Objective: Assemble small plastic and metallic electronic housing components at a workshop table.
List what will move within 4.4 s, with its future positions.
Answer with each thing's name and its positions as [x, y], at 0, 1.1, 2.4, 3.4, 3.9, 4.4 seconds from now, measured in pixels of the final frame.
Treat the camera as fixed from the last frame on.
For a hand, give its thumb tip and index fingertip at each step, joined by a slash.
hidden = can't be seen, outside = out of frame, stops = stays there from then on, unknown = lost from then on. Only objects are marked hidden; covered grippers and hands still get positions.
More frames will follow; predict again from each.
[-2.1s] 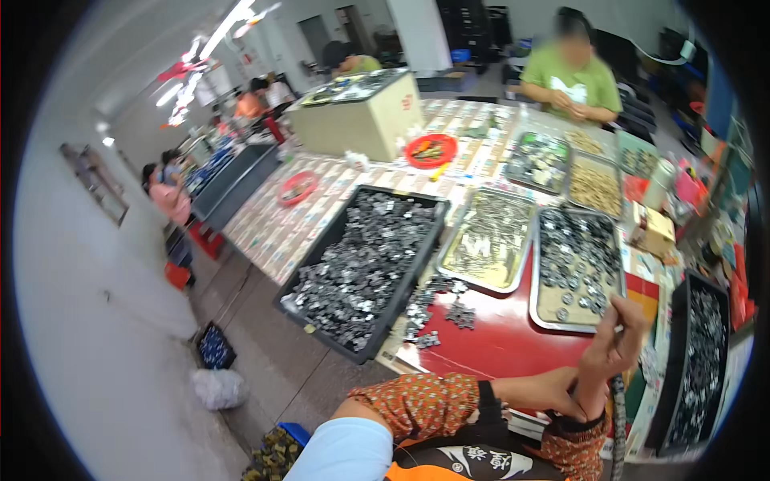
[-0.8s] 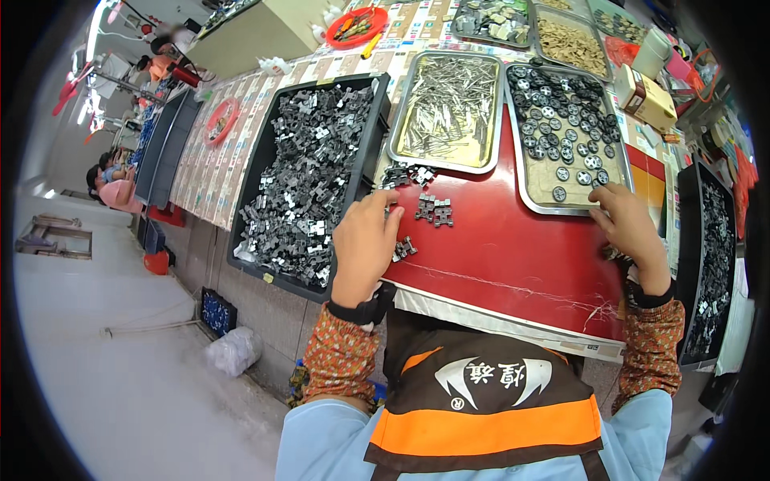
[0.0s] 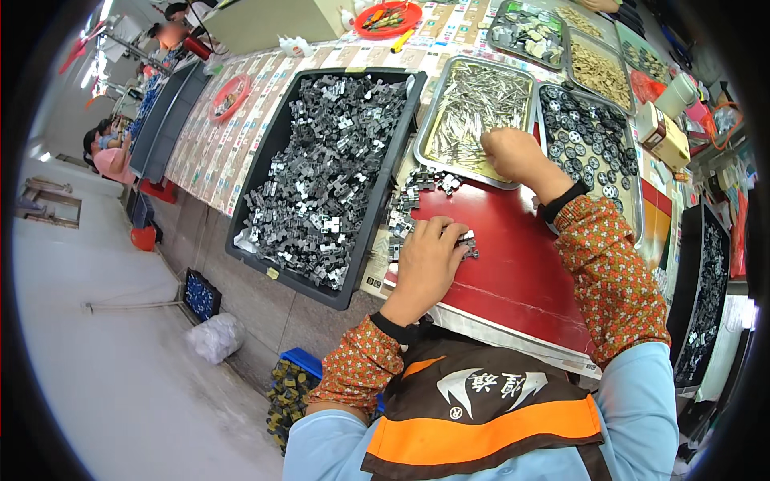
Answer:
grey metallic chassis piece: [467, 244] [468, 244] [554, 293] [530, 292] [534, 294] [537, 305]
thin metal axle pin: hidden [538, 261] hidden [542, 300] [540, 309] [535, 322]
left hand: [463, 248]/[463, 229] [463, 252]/[463, 232] [529, 311]/[531, 270] [516, 291]/[523, 283] [522, 306]/[526, 290] [526, 321]/[529, 308]
right hand: [496, 153]/[491, 154] [549, 271]/[548, 266] [555, 310]/[558, 304] [553, 312]/[557, 306] [552, 320]/[557, 317] [544, 332]/[546, 331]

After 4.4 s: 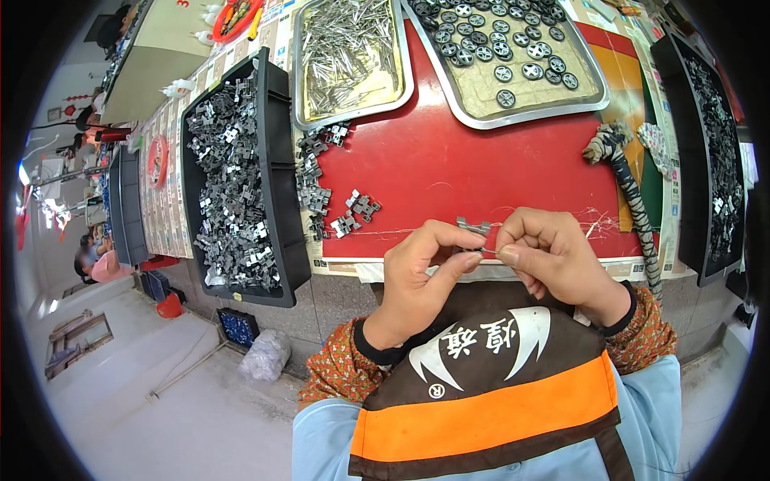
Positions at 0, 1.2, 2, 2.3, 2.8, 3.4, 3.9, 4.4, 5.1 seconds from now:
grey metallic chassis piece: [473, 234] [481, 226] [428, 193] [440, 196] [455, 208] [456, 183] [475, 166] stops
thin metal axle pin: [487, 251] [483, 235] [433, 203] [447, 205] hidden hidden hidden hidden hidden
small black wheel with silver spokes: [505, 99] [505, 99] [500, 103] [468, 207] [467, 220] [480, 185] [486, 183] [484, 184] [480, 183]
left hand: [474, 255]/[472, 238] [481, 245]/[476, 197] [422, 204]/[418, 181] [434, 206]/[427, 186] [455, 226]/[439, 208] [457, 199]/[445, 185] [473, 177]/[464, 166] [471, 186]/[462, 176] [473, 182]/[466, 174]
right hand: [504, 260]/[507, 258] [499, 244]/[505, 249] [508, 104]/[511, 94] [472, 203]/[472, 196] [476, 217]/[472, 209] [486, 183]/[492, 177] [499, 184]/[503, 165] [493, 191]/[498, 172] [492, 192]/[501, 175]

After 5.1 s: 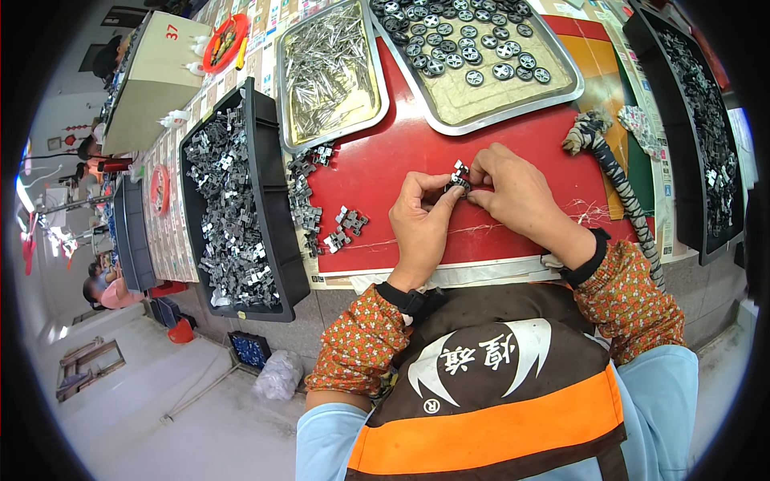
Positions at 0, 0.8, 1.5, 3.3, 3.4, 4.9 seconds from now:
right hand: [476, 196]/[482, 179] [476, 198]/[482, 179] [474, 196]/[481, 176] [476, 181]/[470, 174] [478, 182]/[471, 174] [483, 177]/[476, 169]

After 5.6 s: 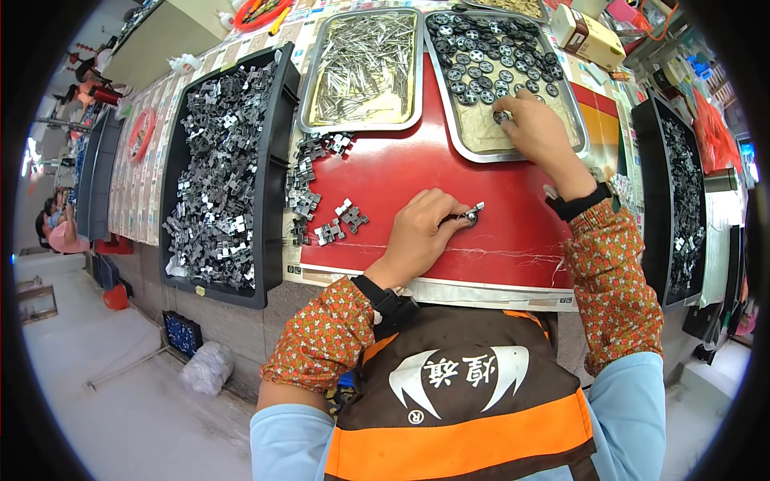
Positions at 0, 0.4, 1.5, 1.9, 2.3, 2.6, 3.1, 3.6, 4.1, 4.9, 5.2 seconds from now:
small black wheel with silver spokes: [502, 117] [504, 118] [474, 211] stops
cloth-wrapped hammer: [529, 251] [529, 251] [529, 251] [529, 251] [529, 251] [529, 251] [529, 251] [529, 251] [529, 251] [590, 217] [606, 217]
right hand: [509, 119]/[502, 111] [507, 121]/[504, 113] [490, 215]/[481, 201] [495, 214]/[484, 200] [501, 218]/[484, 200] [499, 226]/[483, 202] [493, 217]/[487, 205] [491, 219]/[486, 204] [490, 217]/[483, 199] [592, 214]/[602, 196] [605, 226]/[612, 214]

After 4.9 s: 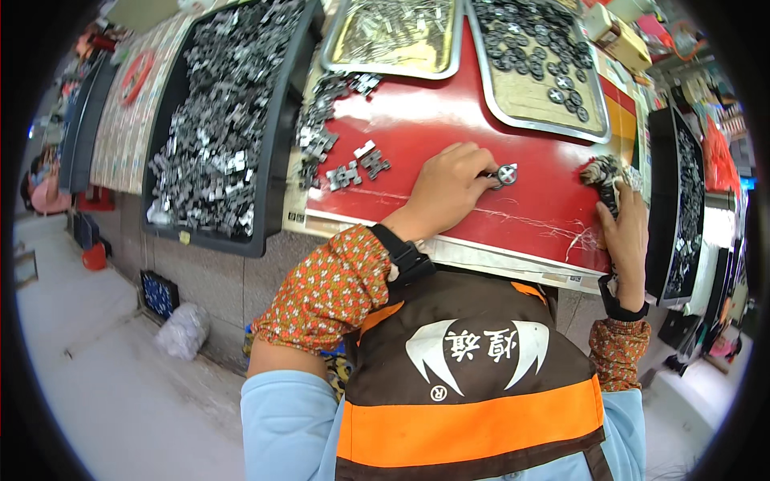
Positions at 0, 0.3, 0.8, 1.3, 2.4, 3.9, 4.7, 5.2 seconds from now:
grey metallic chassis piece: [502, 173] [498, 173] [484, 177] [496, 174] [481, 175] [505, 203] [570, 201] hidden
small black wheel with silver spokes: hidden hidden hidden hidden hidden [491, 199] [559, 196] hidden
small black wheel with silver spokes: [507, 176] [500, 175] [499, 177] [499, 178] hidden [514, 219] [577, 220] hidden
cloth-wrapped hammer: [609, 200] [621, 204] [573, 205] [624, 212] [567, 202] [655, 285] stops
left hand: [494, 182]/[489, 175] [488, 181]/[484, 173] [485, 182]/[483, 172] [486, 182]/[482, 174] [483, 182]/[482, 171] [499, 215]/[490, 205] [487, 216]/[487, 199] [478, 186]/[480, 180]
right hand: [606, 200]/[617, 184] [615, 214]/[623, 203] [563, 225]/[564, 179] [589, 217]/[612, 178] [556, 218]/[559, 173] [509, 233]/[507, 212] [570, 231]/[586, 210] [725, 209]/[723, 207]

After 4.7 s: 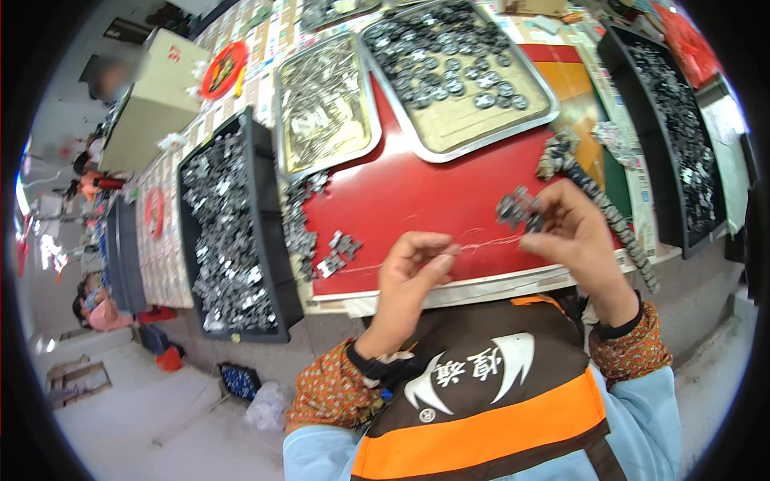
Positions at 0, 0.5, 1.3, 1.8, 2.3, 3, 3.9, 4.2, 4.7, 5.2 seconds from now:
left hand: [444, 257]/[442, 241] [417, 241]/[420, 233] [556, 183]/[576, 166] [573, 213]/[564, 172] [519, 207]/[480, 155] [547, 217]/[538, 173] [533, 228]/[504, 155] [556, 205]/[540, 148] [544, 161]/[515, 142] [530, 177]/[521, 166]
right hand: [529, 238]/[542, 208] [711, 102]/[709, 100] outside outside outside/[496, 2] [498, 12]/[491, 13] [466, 25]/[460, 11] [428, 39]/[416, 20] [394, 91]/[384, 78] [385, 110]/[389, 96]

